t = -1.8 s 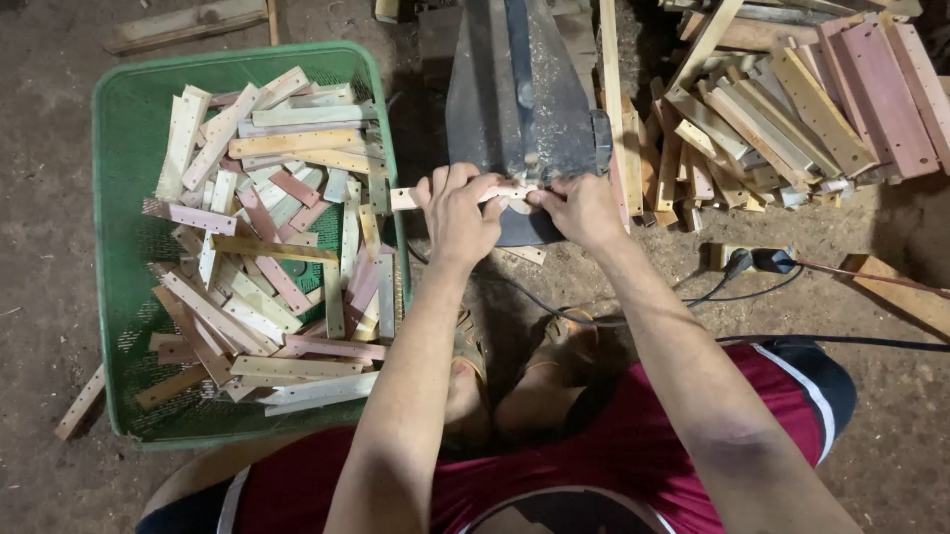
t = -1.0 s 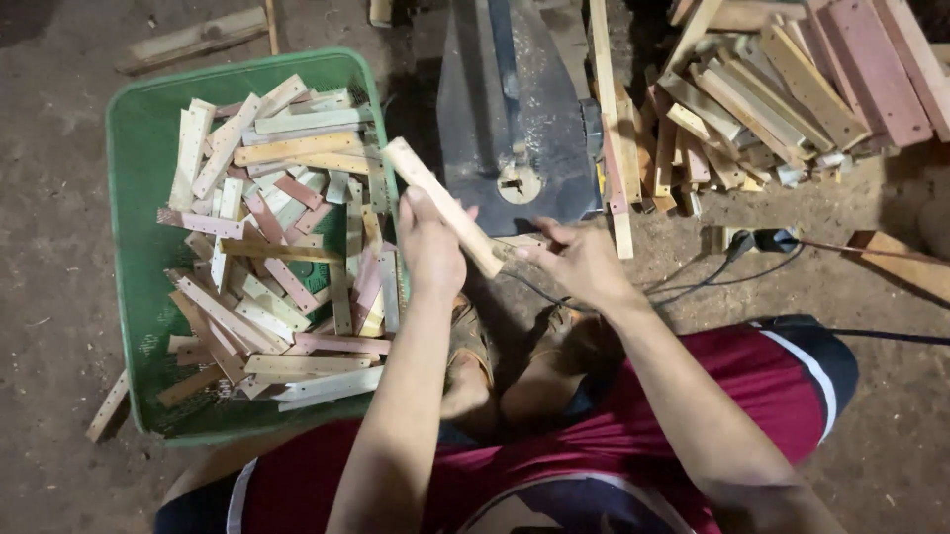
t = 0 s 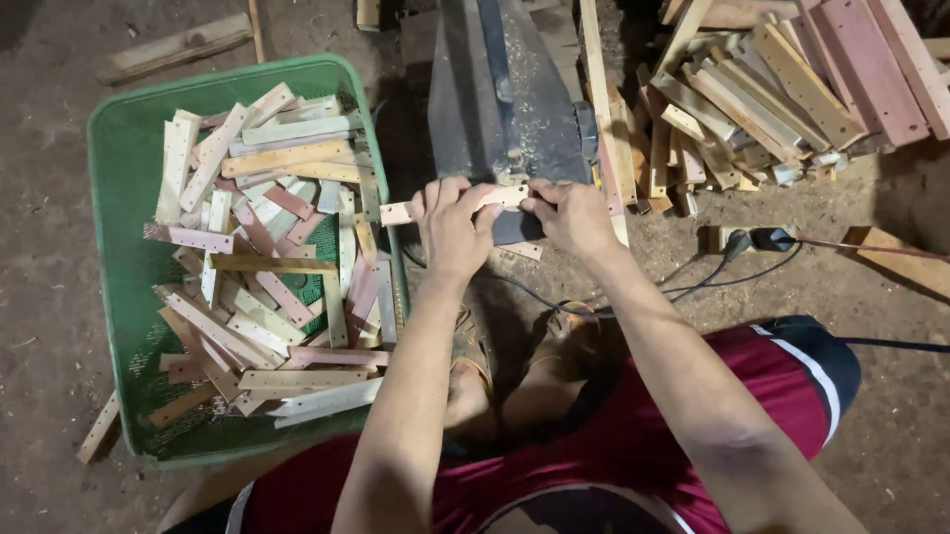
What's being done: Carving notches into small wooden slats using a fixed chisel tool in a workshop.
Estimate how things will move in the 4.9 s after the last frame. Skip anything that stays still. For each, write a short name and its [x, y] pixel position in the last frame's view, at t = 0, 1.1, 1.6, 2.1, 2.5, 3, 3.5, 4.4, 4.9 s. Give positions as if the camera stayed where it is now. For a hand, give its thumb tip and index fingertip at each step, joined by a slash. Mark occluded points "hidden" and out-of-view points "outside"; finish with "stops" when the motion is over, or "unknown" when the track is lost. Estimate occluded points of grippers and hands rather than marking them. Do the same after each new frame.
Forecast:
pale pink wooden slat: [454, 205] [453, 201] [454, 199] [454, 198] [453, 196] [454, 196] [477, 245] [891, 34] [904, 63]
left hand: [499, 207]/[491, 193] [495, 203]/[489, 191] [495, 200]/[487, 187] [495, 200]/[489, 185] [494, 198]/[488, 185] [494, 197]/[488, 183] [532, 251]/[523, 233] [865, 117]/[898, 80] [726, 257]/[729, 218]
right hand: [530, 205]/[528, 188] [528, 207]/[530, 190] [528, 206]/[530, 189] [528, 203]/[531, 186] [528, 203]/[535, 188] [527, 193]/[532, 178] [541, 254]/[538, 210] [904, 95]/[921, 103] [711, 195]/[715, 187]

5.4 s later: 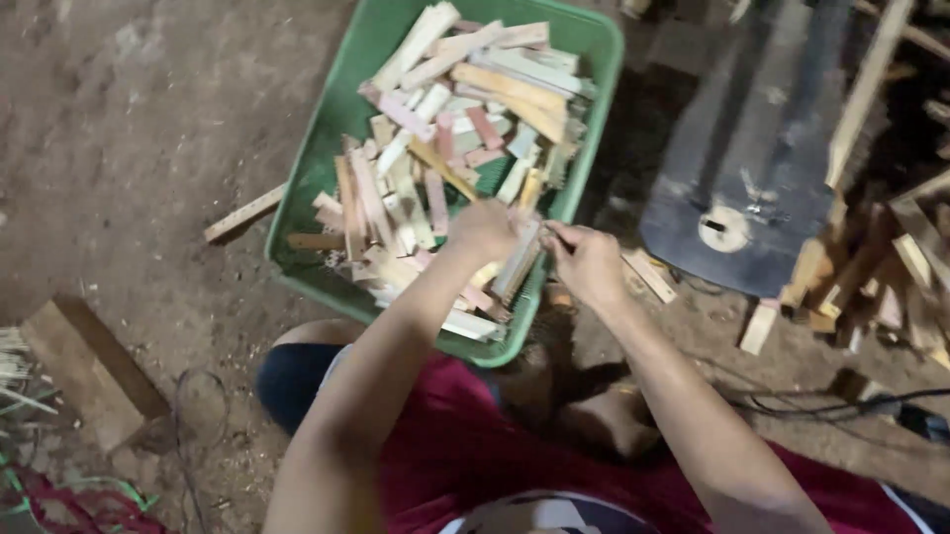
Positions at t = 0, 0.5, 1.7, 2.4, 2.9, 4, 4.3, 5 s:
yellow-orange wooden slat: [442, 168] [446, 172] [647, 226] [644, 216] stops
left hand: [521, 223]/[507, 234] [405, 151]/[410, 150] [724, 260]/[727, 236] [716, 246]/[721, 226] [715, 245]/[723, 227] stops
right hand: [546, 238]/[541, 224] [473, 214]/[471, 184] [740, 271]/[750, 251] [737, 260]/[745, 241] stops

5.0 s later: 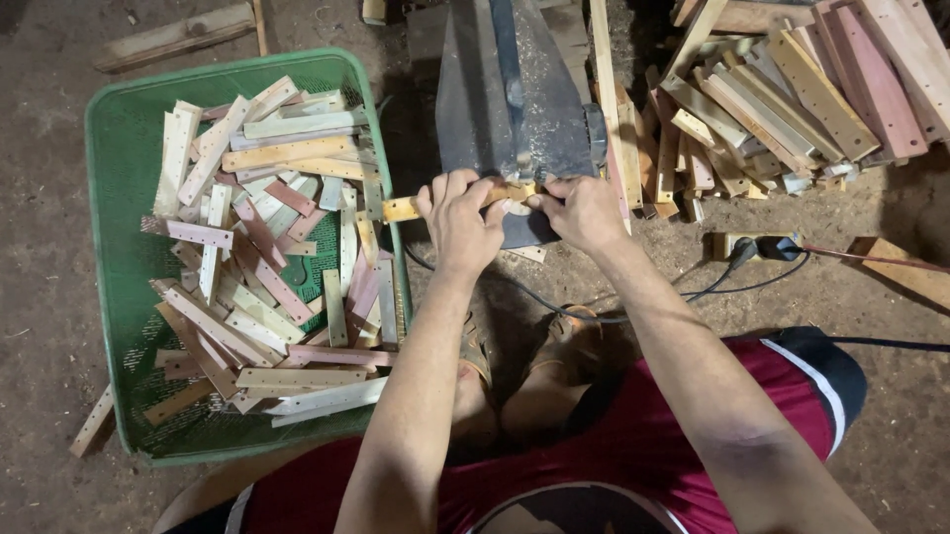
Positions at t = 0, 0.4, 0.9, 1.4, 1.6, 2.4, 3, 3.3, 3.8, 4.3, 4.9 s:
left hand: [503, 207]/[496, 189] [503, 205]/[497, 187] [502, 205]/[494, 195] [404, 182]/[403, 177] [443, 215]/[460, 231] [505, 215]/[501, 199] [503, 214]/[499, 197] [503, 212]/[497, 197] stops
right hand: [541, 205]/[543, 191] [541, 203]/[545, 189] [542, 207]/[546, 192] [517, 258]/[526, 229] [528, 230]/[533, 210] [535, 210]/[533, 192] stops

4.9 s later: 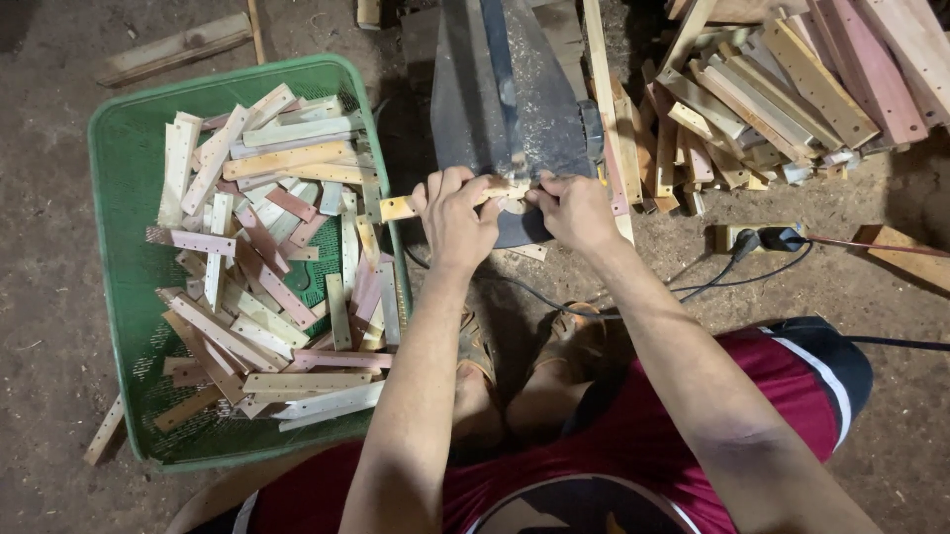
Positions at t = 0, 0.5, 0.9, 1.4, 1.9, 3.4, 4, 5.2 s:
yellow-orange wooden slat: [456, 199] [457, 210] [619, 132] outside hidden hidden hidden hidden
cream wooden slat: hidden hidden hidden hidden hidden [303, 321] [413, 269] [470, 212]
left hand: [498, 202]/[493, 186] [499, 212]/[497, 199] [684, 170]/[681, 149] outside [813, 179]/[828, 124] [286, 301]/[270, 315] [376, 296]/[384, 268] [506, 219]/[500, 199]
right hand: [535, 199]/[538, 187] [539, 212]/[535, 203] [688, 176]/[709, 140] outside [823, 95]/[785, 91] [314, 327]/[312, 316] [479, 272]/[491, 232] [551, 213]/[548, 195]

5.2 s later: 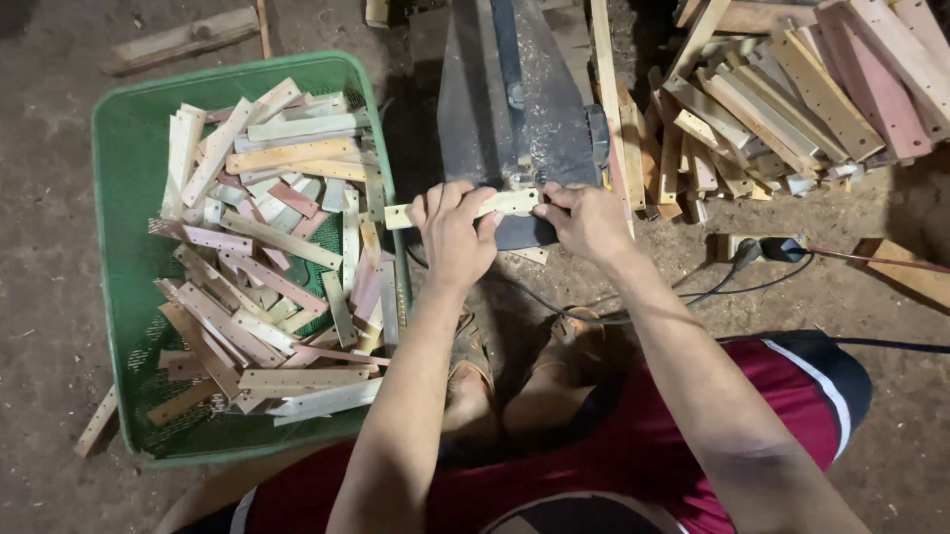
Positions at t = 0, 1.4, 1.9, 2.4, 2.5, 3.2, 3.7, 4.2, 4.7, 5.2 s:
left hand: [497, 216]/[492, 195] [496, 208]/[490, 190] [495, 207]/[490, 188] [462, 226]/[452, 213] [429, 207]/[424, 191] [517, 227]/[504, 191] [511, 218]/[503, 201] [506, 214]/[500, 198] [505, 210]/[501, 191] [509, 217]/[503, 200]
right hand: [544, 211]/[541, 193] [541, 209]/[545, 196] [541, 209]/[546, 197] [538, 257]/[548, 248] [526, 270]/[537, 249] [540, 229]/[544, 208] [544, 220]/[543, 210] stops

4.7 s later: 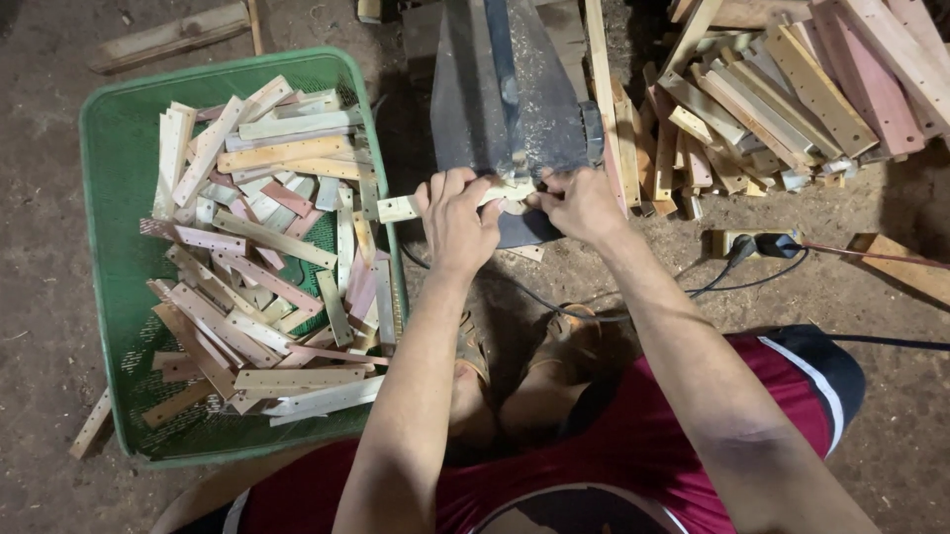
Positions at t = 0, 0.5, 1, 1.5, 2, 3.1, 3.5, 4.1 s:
cream wooden slat: [456, 200] [460, 205] [509, 239] outside hidden hidden hidden hidden
cream wooden slat: [344, 239] [344, 239] hidden hidden hidden [340, 274] [261, 262] [466, 240]
left hand: [498, 205]/[494, 185] [502, 211]/[496, 194] [563, 249]/[563, 224] outside [745, 287]/[724, 289] [344, 246]/[341, 249] [232, 255]/[238, 259] [499, 255]/[493, 232]
right hand: [536, 210]/[540, 198] [536, 214]/[536, 201] [579, 247]/[577, 212] outside [797, 172]/[802, 220] [347, 274]/[349, 258] [320, 303]/[330, 261] [540, 254]/[543, 227]

